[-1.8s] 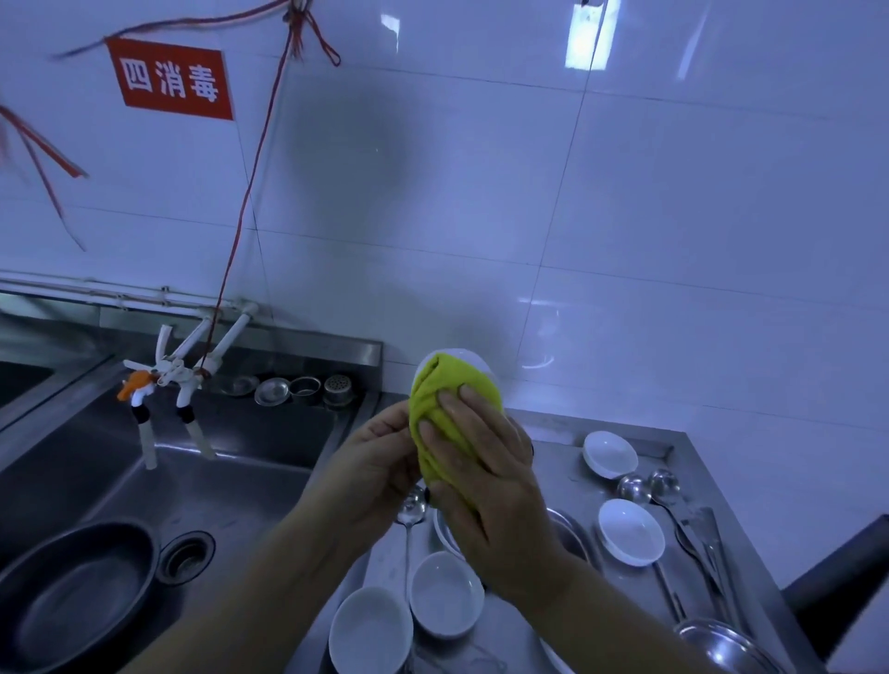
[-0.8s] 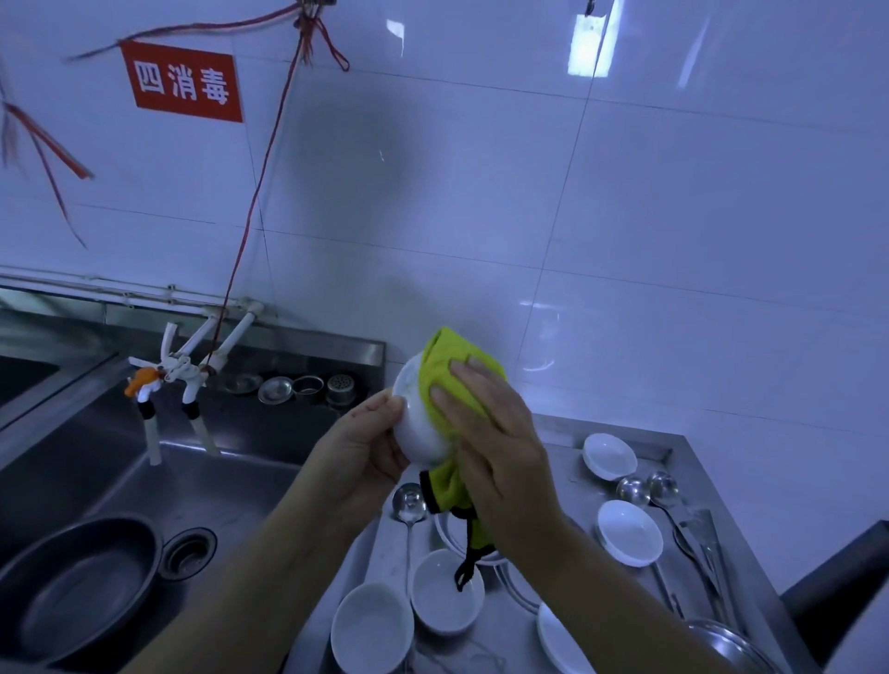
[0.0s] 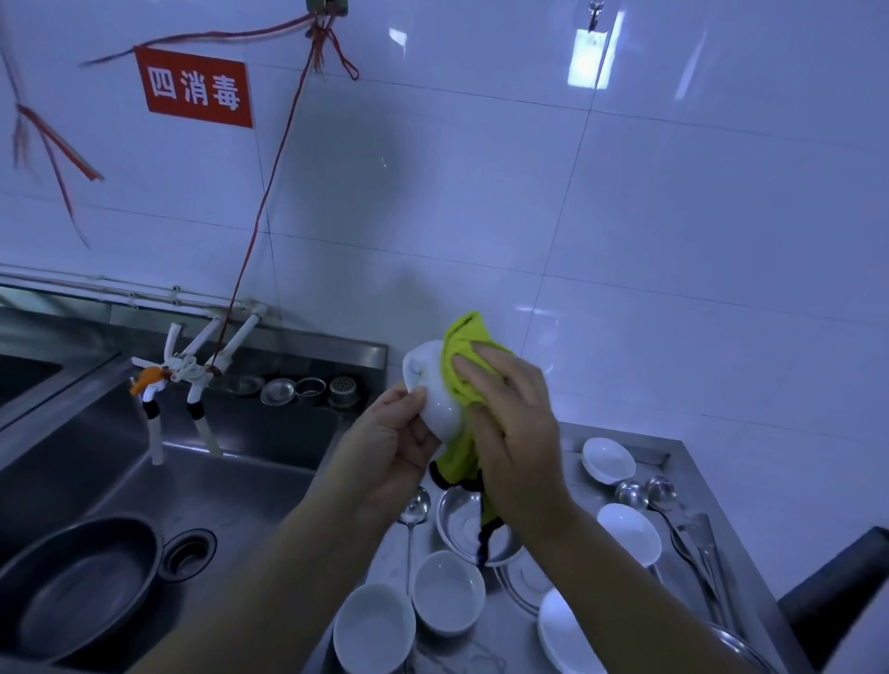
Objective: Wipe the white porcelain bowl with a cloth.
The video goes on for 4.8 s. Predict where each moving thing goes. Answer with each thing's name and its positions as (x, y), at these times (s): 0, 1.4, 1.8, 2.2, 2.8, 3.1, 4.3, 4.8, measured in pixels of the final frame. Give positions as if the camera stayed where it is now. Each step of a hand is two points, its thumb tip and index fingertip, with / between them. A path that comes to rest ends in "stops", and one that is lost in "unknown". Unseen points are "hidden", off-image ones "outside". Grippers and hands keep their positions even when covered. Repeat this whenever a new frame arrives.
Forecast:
yellow-green cloth with black trim: (468, 396) (726, 603) (715, 618) (688, 608) (608, 596) (593, 603) (437, 430) (413, 412)
white porcelain bowl: (436, 389) (591, 571) (586, 608) (589, 616) (577, 622) stops
white porcelain bowl: (447, 592) (447, 592) (447, 592) (447, 592) (447, 592) (459, 605) (386, 435) (412, 374)
left hand: (424, 389)/(439, 381) (584, 586)/(584, 600) outside outside (423, 571)/(422, 569) (429, 573)/(422, 585) (375, 427)/(375, 392) (373, 361)/(383, 353)
right hand: (480, 390)/(457, 357) (747, 568)/(718, 526) (739, 598)/(716, 555) (705, 583)/(685, 545) (624, 568)/(603, 533) (607, 570)/(588, 537) (442, 460)/(437, 436) (377, 446)/(372, 398)

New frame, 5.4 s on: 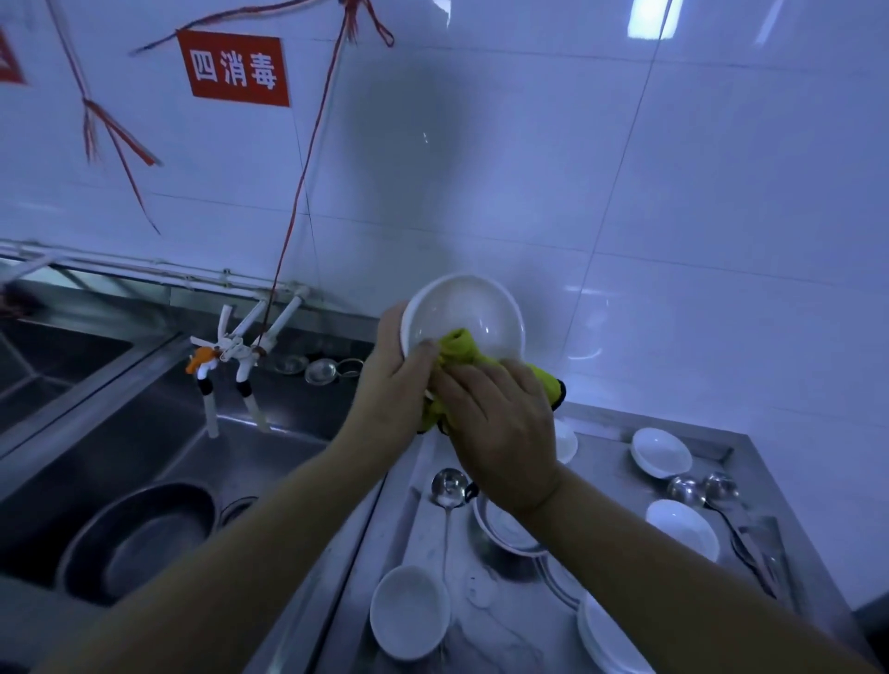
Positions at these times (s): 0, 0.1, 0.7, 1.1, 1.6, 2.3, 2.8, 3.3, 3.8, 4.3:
yellow-green cloth with black trim: (465, 368) (463, 380) (467, 382) (492, 375) (491, 375) (510, 393) (490, 427) (517, 453) (524, 377) (550, 421)
white porcelain bowl: (463, 333) (462, 349) (464, 355) (475, 354) (466, 394) (467, 449) (474, 404) (484, 409) (492, 401) (513, 389)
left hand: (432, 343)/(432, 308) (425, 342)/(438, 317) (426, 353)/(441, 322) (452, 362)/(453, 319) (439, 379)/(467, 341) (455, 407)/(505, 386) (449, 376)/(465, 350) (439, 481)/(458, 475) (484, 403)/(507, 395) (495, 398)/(515, 384)
right hand: (446, 377)/(436, 360) (440, 397)/(431, 380) (441, 409)/(431, 392) (477, 390)/(467, 389) (494, 415)/(466, 388) (498, 434)/(466, 422) (474, 457)/(460, 451) (511, 480)/(485, 448) (503, 428)/(503, 370) (549, 338)/(523, 320)

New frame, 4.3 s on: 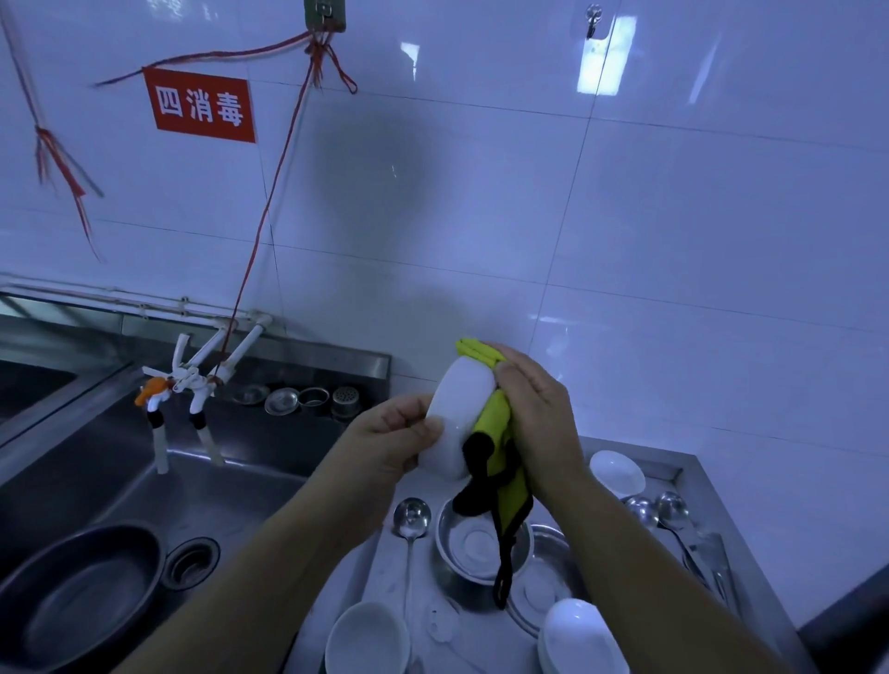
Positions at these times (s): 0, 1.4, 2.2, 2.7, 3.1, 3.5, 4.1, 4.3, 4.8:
yellow-green cloth with black trim: (495, 445) (443, 381) (494, 409) (475, 454) (437, 474) (593, 618) outside outside outside
white porcelain bowl: (458, 414) (419, 388) (447, 396) (439, 436) (421, 458) (505, 524) outside outside outside
left hand: (441, 423)/(461, 410) (416, 378)/(427, 377) (414, 401)/(449, 391) (396, 421)/(410, 435) (388, 434)/(404, 454) (469, 492)/(487, 506) outside outside outside
right hand: (493, 366)/(468, 349) (436, 399)/(425, 358) (498, 428)/(483, 393) (486, 400)/(460, 366) (452, 420)/(429, 393) (622, 555)/(611, 518) outside outside outside

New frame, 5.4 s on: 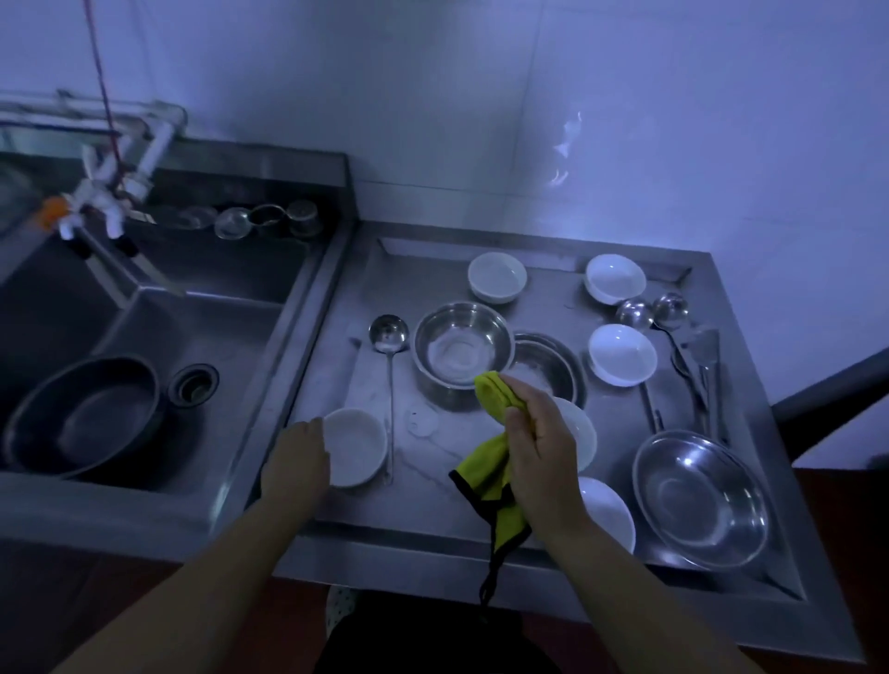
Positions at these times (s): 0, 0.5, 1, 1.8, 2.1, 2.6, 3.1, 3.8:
yellow-green cloth with black trim: (493, 461) (445, 455) (413, 442) (270, 205) (261, 237) (299, 220) (325, 257) (331, 247)
white porcelain bowl: (350, 446) (363, 449) (330, 419) (232, 219) (260, 196) (295, 194) (287, 272) (268, 267)
left hand: (321, 448)/(315, 424) (325, 455)/(322, 450) (329, 428)/(306, 413) (162, 228)/(180, 204) (165, 177)/(201, 195) (240, 158)/(257, 135) (243, 212)/(299, 206) (221, 218)/(290, 161)
right hand: (509, 411)/(498, 381) (466, 404)/(452, 375) (435, 384)/(424, 359) (261, 259)/(254, 245) (233, 301)/(218, 252) (288, 249)/(278, 245) (323, 296)/(311, 290) (329, 290)/(317, 286)

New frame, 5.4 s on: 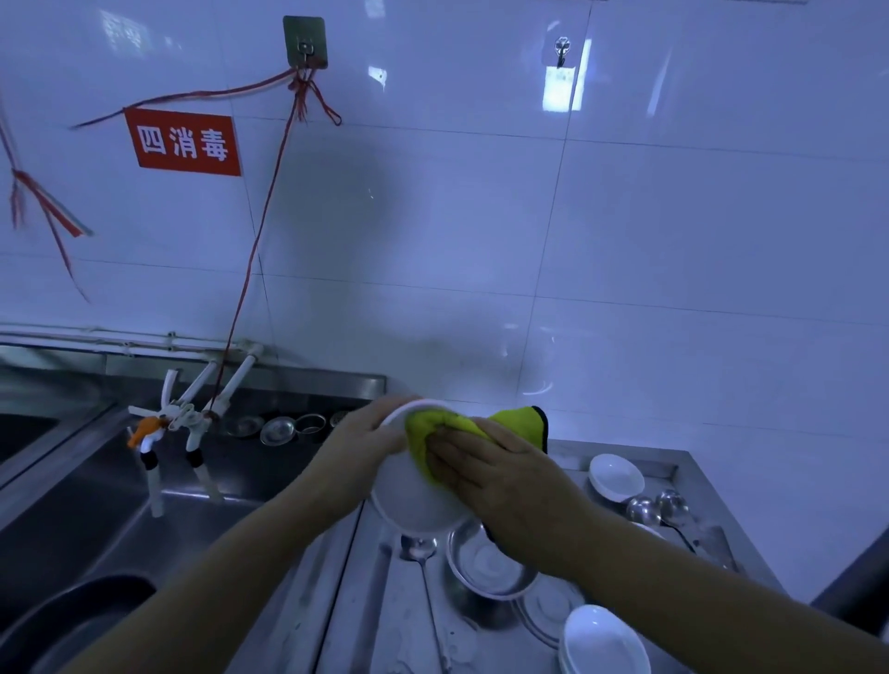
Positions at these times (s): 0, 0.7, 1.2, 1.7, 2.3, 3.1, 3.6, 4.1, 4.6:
yellow-green cloth with black trim: (458, 434) (455, 466) (478, 454) (472, 415) (472, 404) (482, 436) (479, 427) (470, 423) (509, 448)
white porcelain bowl: (425, 467) (424, 456) (431, 463) (452, 452) (458, 452) (444, 430) (449, 436) (441, 418) (451, 375)
left hand: (405, 443)/(441, 410) (410, 449)/(417, 411) (420, 509)/(421, 498) (457, 445)/(474, 435) (445, 444)/(472, 436) (406, 426)/(436, 412) (424, 433)/(453, 420) (424, 412)/(447, 405) (426, 379)/(439, 365)
right hand: (470, 482)/(431, 455) (456, 477)/(450, 488) (494, 470)/(470, 434) (470, 450)/(453, 414) (475, 410)/(450, 383) (489, 432)/(472, 395) (488, 438)/(457, 417) (467, 457)/(445, 423) (498, 447)/(493, 460)

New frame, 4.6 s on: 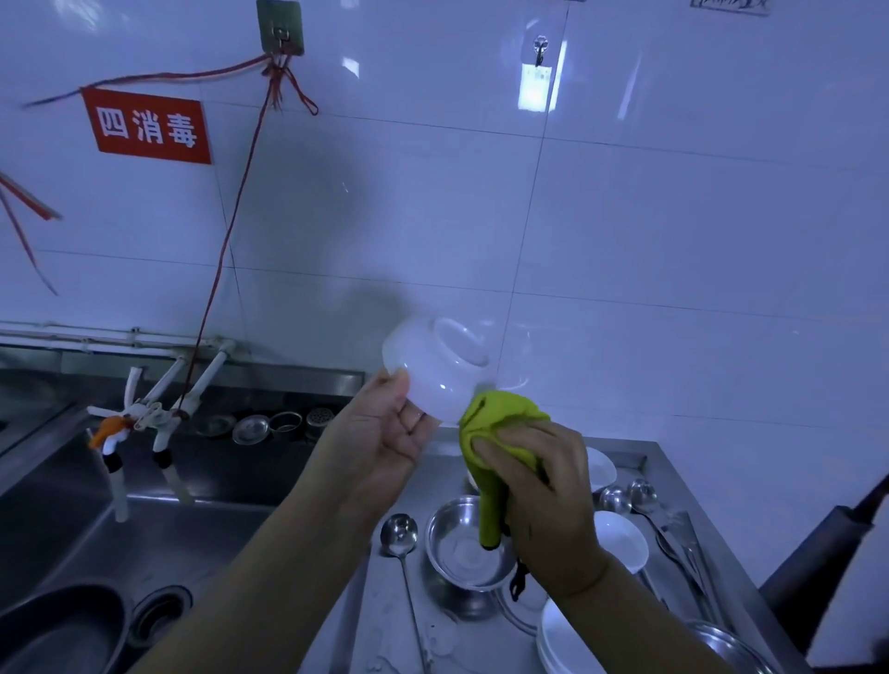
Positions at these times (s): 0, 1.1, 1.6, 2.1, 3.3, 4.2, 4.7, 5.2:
yellow-green cloth with black trim: (493, 438) (498, 439) (523, 479) (500, 503) (721, 582) outside outside (747, 602)
white porcelain bowl: (436, 367) (459, 423) (454, 431) (503, 440) (613, 610) outside stops
left hand: (411, 371)/(423, 357) (418, 408)/(448, 422) (422, 402)/(437, 420) (492, 452)/(482, 432) (585, 576)/(594, 571) outside (628, 659)/(615, 658) (608, 546)/(604, 548)
right hand: (483, 436)/(478, 450) (510, 387)/(485, 358) (491, 418)/(487, 380) (483, 480)/(500, 476) (716, 589)/(700, 578) outside (746, 661)/(731, 635) (754, 589)/(743, 571)

